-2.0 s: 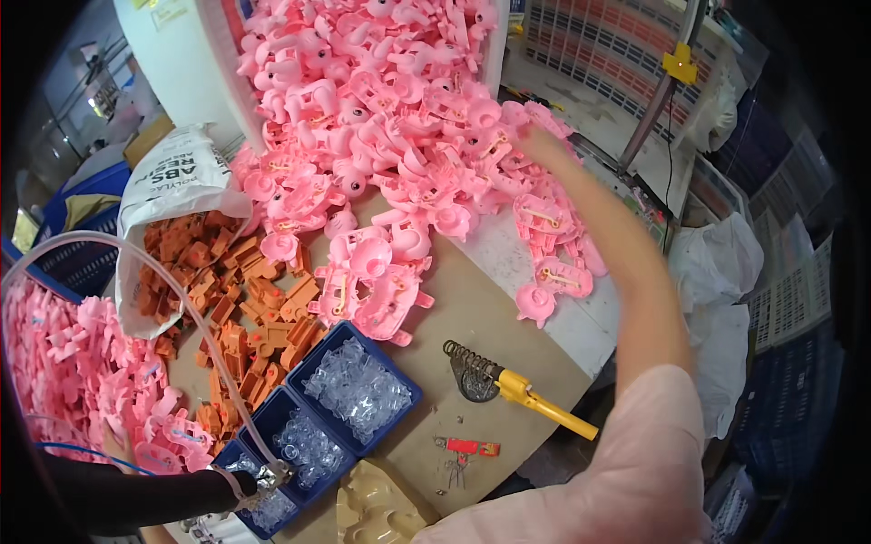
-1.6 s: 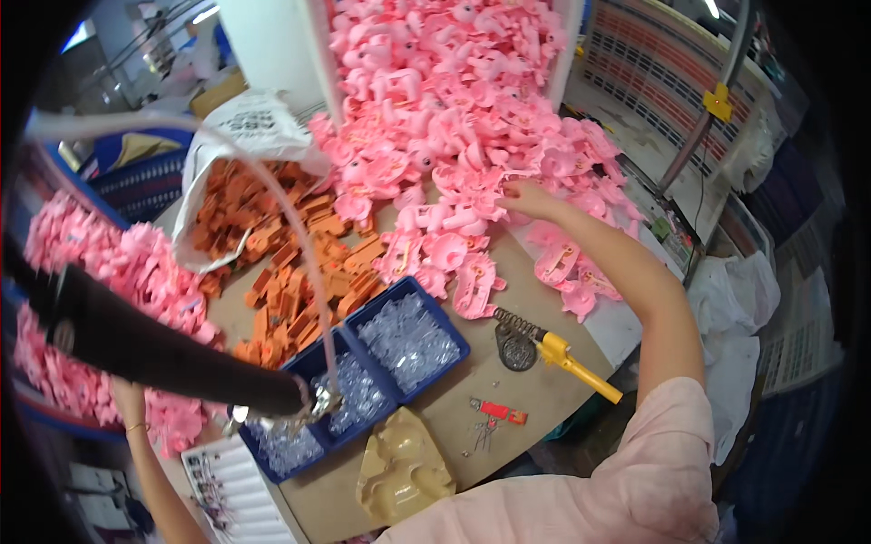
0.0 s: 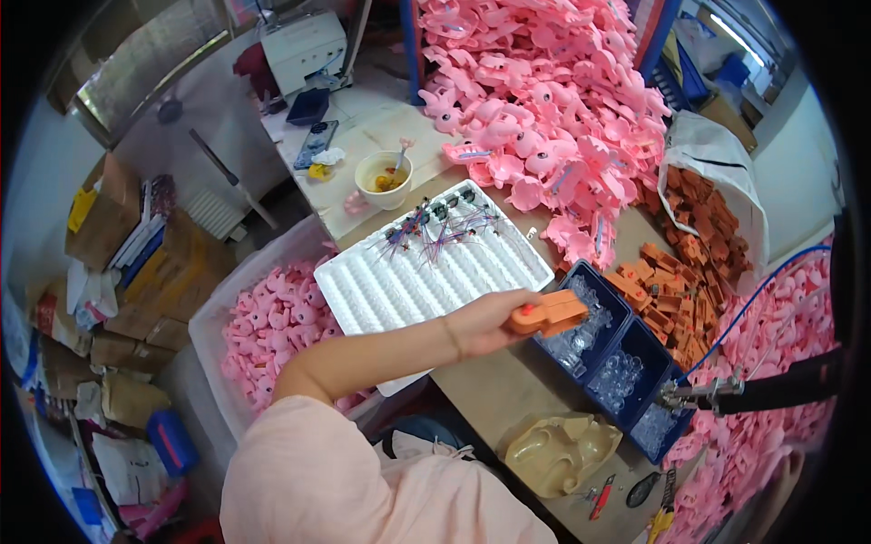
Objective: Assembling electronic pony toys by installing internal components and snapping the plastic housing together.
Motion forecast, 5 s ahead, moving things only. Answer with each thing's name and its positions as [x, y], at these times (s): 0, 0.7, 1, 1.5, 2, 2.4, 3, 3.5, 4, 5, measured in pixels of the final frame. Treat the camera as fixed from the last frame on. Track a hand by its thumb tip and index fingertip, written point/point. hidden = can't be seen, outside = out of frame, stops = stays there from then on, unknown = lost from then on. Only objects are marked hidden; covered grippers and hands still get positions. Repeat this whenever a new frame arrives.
pink pony shell half: hidden [567, 453] [580, 485] [555, 435] stops
orange motor and battery box: [548, 314] [509, 385] [529, 392] [513, 366] [551, 335] [568, 418] [556, 419] [558, 451] [567, 451] [519, 494]
left hand: [535, 290]/[545, 296] [500, 373]/[514, 366] [525, 386]/[536, 375] [514, 362]/[525, 354] [552, 327]/[557, 334] [567, 415]/[569, 394] [538, 424]/[551, 403] [552, 449]/[555, 435] [562, 454]/[561, 441] [491, 493]/[521, 482]
right hand: [784, 437]/[786, 434] [557, 506]/[564, 489] [533, 522]/[543, 500] [592, 453]/[603, 441] [610, 421]/[615, 419] [560, 465]/[577, 436] [564, 464]/[590, 452] [576, 475]/[594, 466] [579, 475]/[592, 469] [522, 517]/[550, 499]

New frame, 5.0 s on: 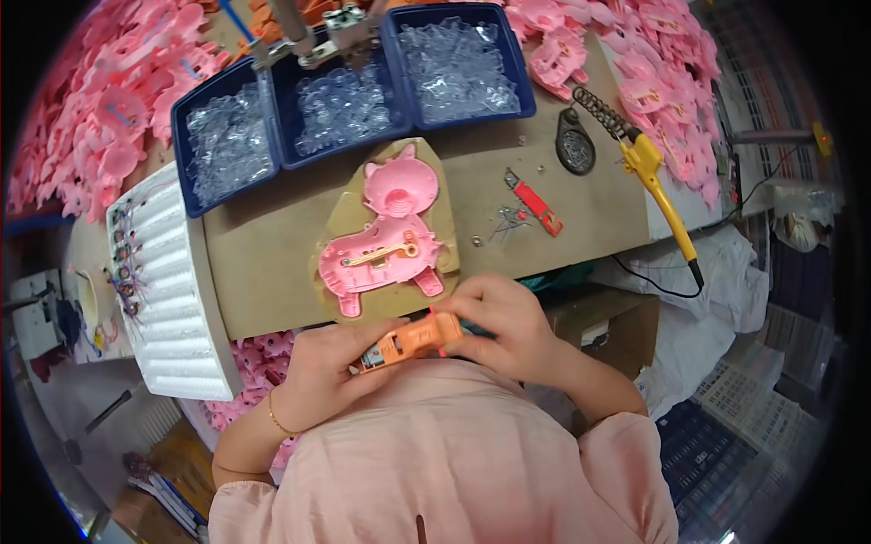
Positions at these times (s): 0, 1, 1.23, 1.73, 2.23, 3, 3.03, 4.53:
orange motor and battery box: [408, 341] [363, 244] [378, 247] [378, 257] [365, 258] [350, 262] [349, 264] [282, 275]
left hand: [389, 372]/[397, 324] [351, 266]/[356, 237] [351, 260]/[385, 248] [362, 257]/[417, 257] [364, 256]/[413, 253] [386, 288]/[381, 243] [384, 289]/[376, 244] [95, 262]/[102, 254]
right hand: [448, 354]/[438, 307] [498, 214]/[501, 204] [518, 204]/[516, 194] [434, 245]/[426, 231] [423, 249]/[413, 229] [416, 272]/[425, 225] [413, 276]/[424, 227] [241, 300]/[208, 285]

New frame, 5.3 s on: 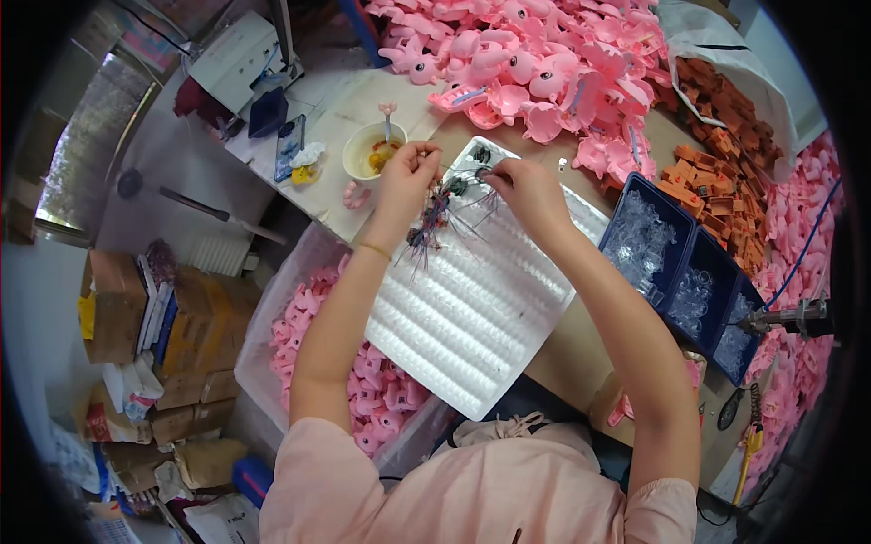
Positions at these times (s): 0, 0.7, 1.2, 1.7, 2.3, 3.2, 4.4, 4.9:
wire harness with speaker: [465, 188] [503, 278] [499, 309] [497, 322] [498, 306] stops
wire harness with speaker: hidden hidden hidden hidden [491, 157] [508, 257] [497, 236] [530, 310]
wire harness with speaker: hidden [511, 175] [511, 175] [511, 175] [515, 172] [519, 169] [544, 219] [550, 230]
left hand: [441, 153]/[445, 151] [429, 225]/[439, 216] [468, 300]/[468, 281] [464, 311]/[463, 292] [488, 139]/[483, 138] [506, 240]/[514, 241] [463, 215]/[468, 198] [533, 326]/[526, 293]
right hand: [488, 176]/[495, 175] [552, 279]/[551, 283] [514, 308]/[514, 304] [525, 318]/[527, 311] [517, 158]/[511, 148] [530, 163]/[530, 149] [578, 279]/[579, 256] [575, 380]/[580, 376]

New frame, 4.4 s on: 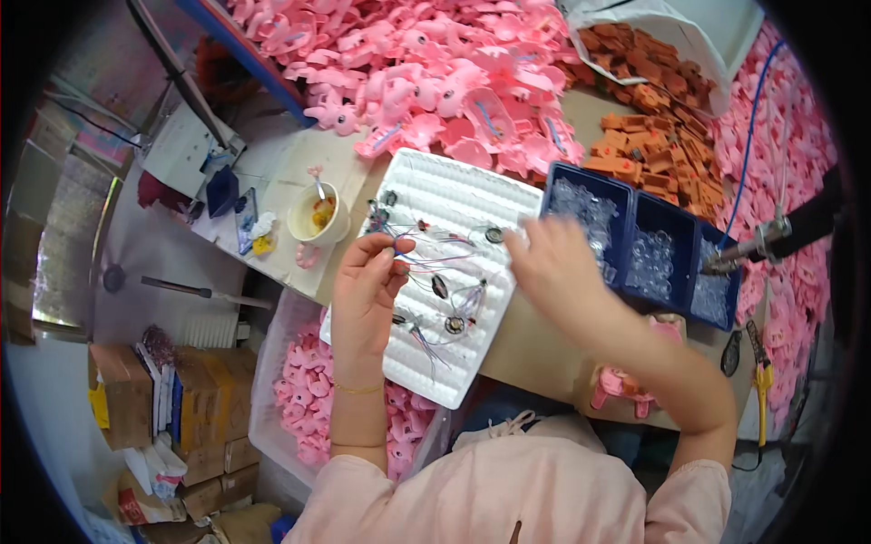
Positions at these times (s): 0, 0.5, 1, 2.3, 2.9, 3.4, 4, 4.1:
yellow soldering iron: [762, 377] [762, 377] [762, 377] [762, 377] [762, 377] [750, 430] [717, 427] [718, 426]
wire harness with speaker: [422, 265] [468, 323] [638, 383] [579, 417] [628, 345] [606, 362] stops
left hand: [386, 255]/[388, 238] [474, 337]/[462, 308] [620, 392]/[622, 376] [583, 402]/[579, 398] [613, 357]/[612, 346] [600, 406]/[611, 402] [609, 401]/[620, 394] [608, 402]/[620, 394]
right hand: [520, 281]/[515, 260] [540, 376]/[545, 371] [646, 382]/[637, 375] [592, 371]/[587, 362] [752, 412]/[766, 402] [752, 446]/[764, 433] [718, 461]/[734, 434] [718, 460]/[734, 433]

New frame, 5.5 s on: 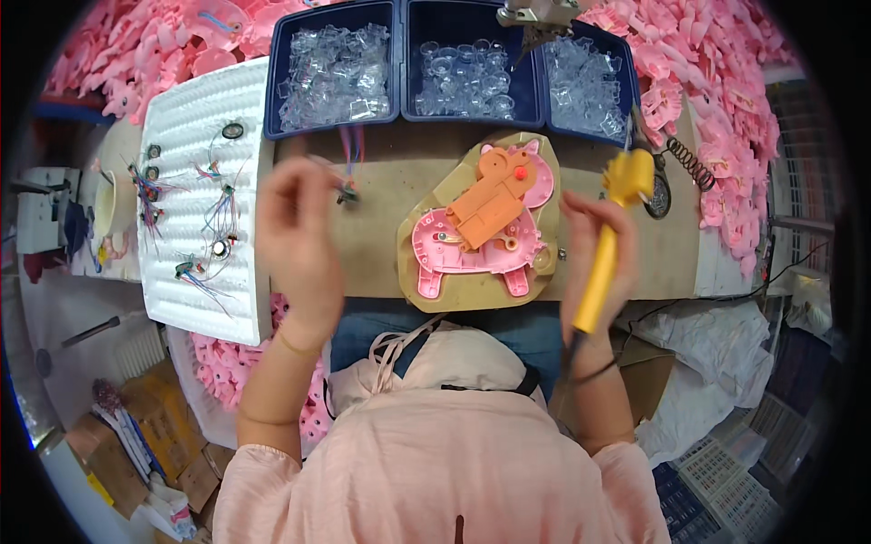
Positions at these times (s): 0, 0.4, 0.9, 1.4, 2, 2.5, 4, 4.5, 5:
orange motor and battery box: [491, 199] [489, 208] [498, 194] [508, 222] stops
yellow soldering iron: [627, 181] [601, 140] [562, 132] [584, 176] [652, 215] [682, 265] [551, 359] [602, 335] [571, 327]
wire harness with speaker: [347, 184] [426, 224] [386, 225] [411, 222] [398, 233] [398, 223] [397, 222] [397, 229] [403, 217]
left hand: [322, 181]/[328, 170] [468, 291]/[483, 277] [358, 202]/[369, 197] [440, 263]/[439, 251] [447, 283]/[450, 272] [456, 276]/[456, 272] [463, 269]/[460, 268] [467, 275]/[464, 264] [466, 265]/[464, 260]
right hand: [576, 215]/[590, 197] [512, 198]/[555, 166] [494, 205]/[525, 160] [516, 214]/[549, 194] [611, 244]/[634, 222] [718, 320]/[719, 275] [556, 407]/[577, 357] [609, 407]/[648, 344] [570, 391]/[619, 347]

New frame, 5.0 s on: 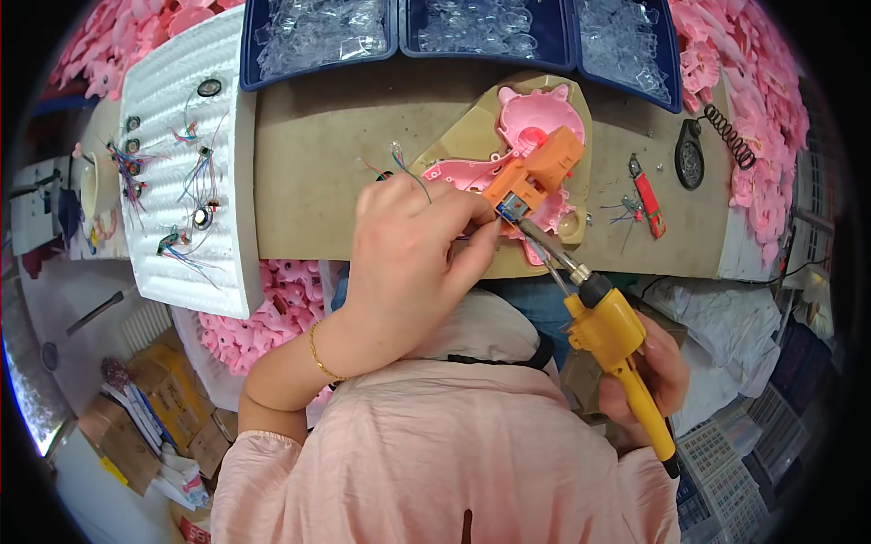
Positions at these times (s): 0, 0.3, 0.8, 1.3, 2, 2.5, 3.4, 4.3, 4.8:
orange motor and battery box: [531, 178] [531, 178] [531, 178] [531, 178] [531, 178] [531, 178] [531, 178] [543, 156] [488, 193]
yellow soldering iron: [607, 326] [601, 325] [636, 320] [674, 309] [603, 338] [597, 339] [641, 325] [699, 287] [676, 291]
left hand: [480, 230]/[477, 224] [484, 231]/[478, 225] [478, 232]/[477, 217] [469, 244]/[472, 212] [487, 241]/[486, 230] [488, 240]/[487, 230] [484, 259]/[487, 240] [525, 194]/[530, 172] [489, 214]/[487, 204]
right hand: [588, 381]/[649, 341] [584, 381]/[637, 341] [613, 395]/[686, 342] [670, 374]/[706, 315] [586, 397]/[647, 348] [573, 398]/[635, 363] [615, 409]/[671, 352] [694, 331]/[722, 303] [670, 351]/[704, 309]

